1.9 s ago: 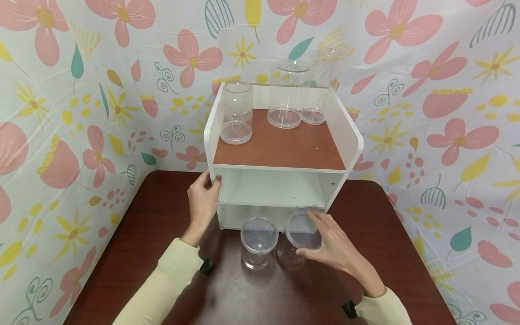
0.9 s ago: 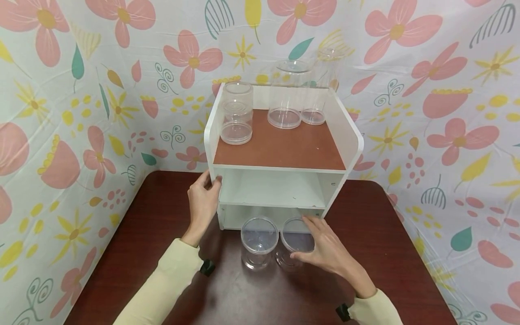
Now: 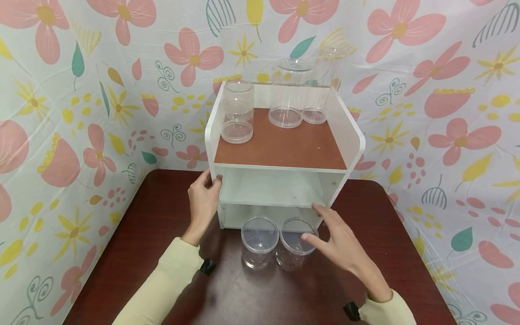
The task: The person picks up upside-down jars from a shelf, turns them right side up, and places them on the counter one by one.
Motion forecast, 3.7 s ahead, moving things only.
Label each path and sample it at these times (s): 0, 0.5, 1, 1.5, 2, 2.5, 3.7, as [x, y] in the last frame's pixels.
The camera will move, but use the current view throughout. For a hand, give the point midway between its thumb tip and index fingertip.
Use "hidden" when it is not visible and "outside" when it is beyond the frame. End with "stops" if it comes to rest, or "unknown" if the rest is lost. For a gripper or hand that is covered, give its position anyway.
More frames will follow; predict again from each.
right hand: [317, 219] [333, 196] [352, 159] [361, 119] [358, 76] [357, 54] [331, 58]

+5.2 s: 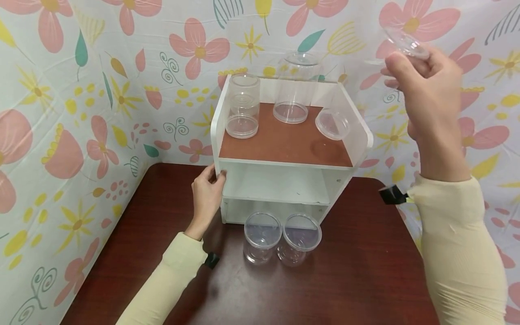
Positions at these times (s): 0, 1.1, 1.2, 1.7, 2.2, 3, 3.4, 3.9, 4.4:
tall narrow clear plastic jar: [367, 87] [390, 154] [391, 158] [381, 179] [362, 195] [341, 211] [333, 215] [330, 217] [322, 219]
left hand: [232, 167] [232, 167] [232, 167] [232, 167] [232, 168] [233, 168] [233, 168] [228, 180] [269, 216]
right hand: [401, 56] [433, 126] [433, 132] [423, 154] [404, 172] [380, 190] [373, 195] [371, 200] [366, 203]

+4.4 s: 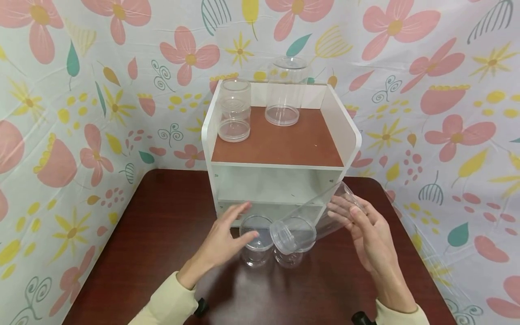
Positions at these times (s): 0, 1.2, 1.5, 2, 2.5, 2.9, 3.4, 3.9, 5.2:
tall narrow clear plastic jar: [314, 218] [298, 222] [292, 216] [275, 214] [254, 212] [231, 206] [210, 201] [203, 204] [224, 231]
left hand: [262, 217] [279, 237] [269, 231] [249, 224] [225, 213] [203, 203] [190, 191] [203, 192] [231, 217]
right hand: [355, 201] [340, 204] [352, 195] [349, 180] [340, 178] stops

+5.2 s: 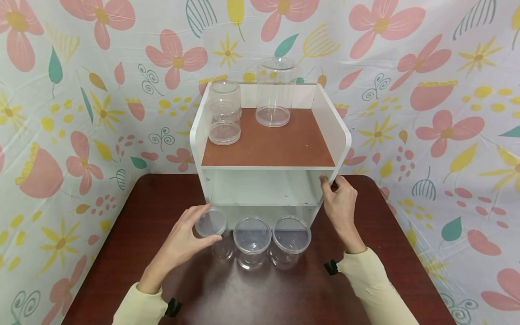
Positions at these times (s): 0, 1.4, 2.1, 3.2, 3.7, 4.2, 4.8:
left hand: [224, 221] [228, 224] [210, 163] [230, 98] [231, 105] [232, 107] [226, 98]

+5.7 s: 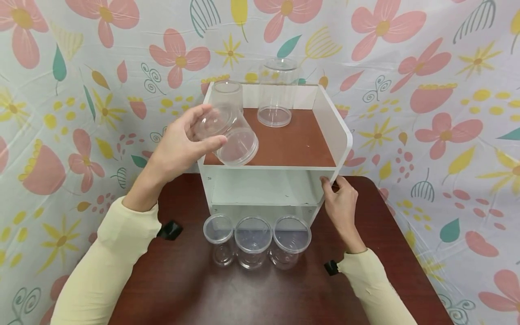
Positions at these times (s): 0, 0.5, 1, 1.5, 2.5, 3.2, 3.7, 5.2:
short clear plastic jar with lid: [228, 135] [231, 152] [234, 168] [239, 186] [262, 204] [271, 212] [283, 213] [339, 203]
left hand: [227, 122] [228, 142] [229, 157] [235, 177] [254, 195] [264, 203] [262, 203] [212, 176]
right hand: [333, 179] [332, 178] [333, 178] [340, 178] [307, 208] [288, 218] [299, 216] [364, 202]

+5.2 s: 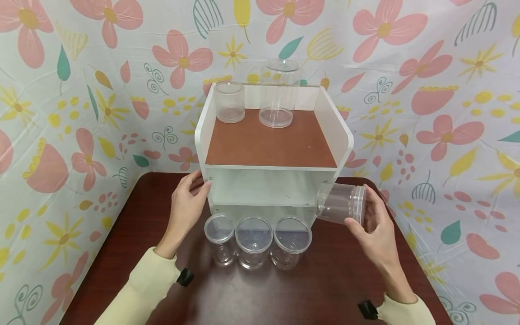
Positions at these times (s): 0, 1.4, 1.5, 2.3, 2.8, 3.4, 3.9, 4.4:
short clear plastic jar with lid: [340, 204] [342, 221] [339, 222] [322, 238] [318, 243] [317, 248] stops
right hand: [365, 202] [353, 215] [351, 217] [331, 234] [327, 239] [325, 244] [325, 244] [342, 222]

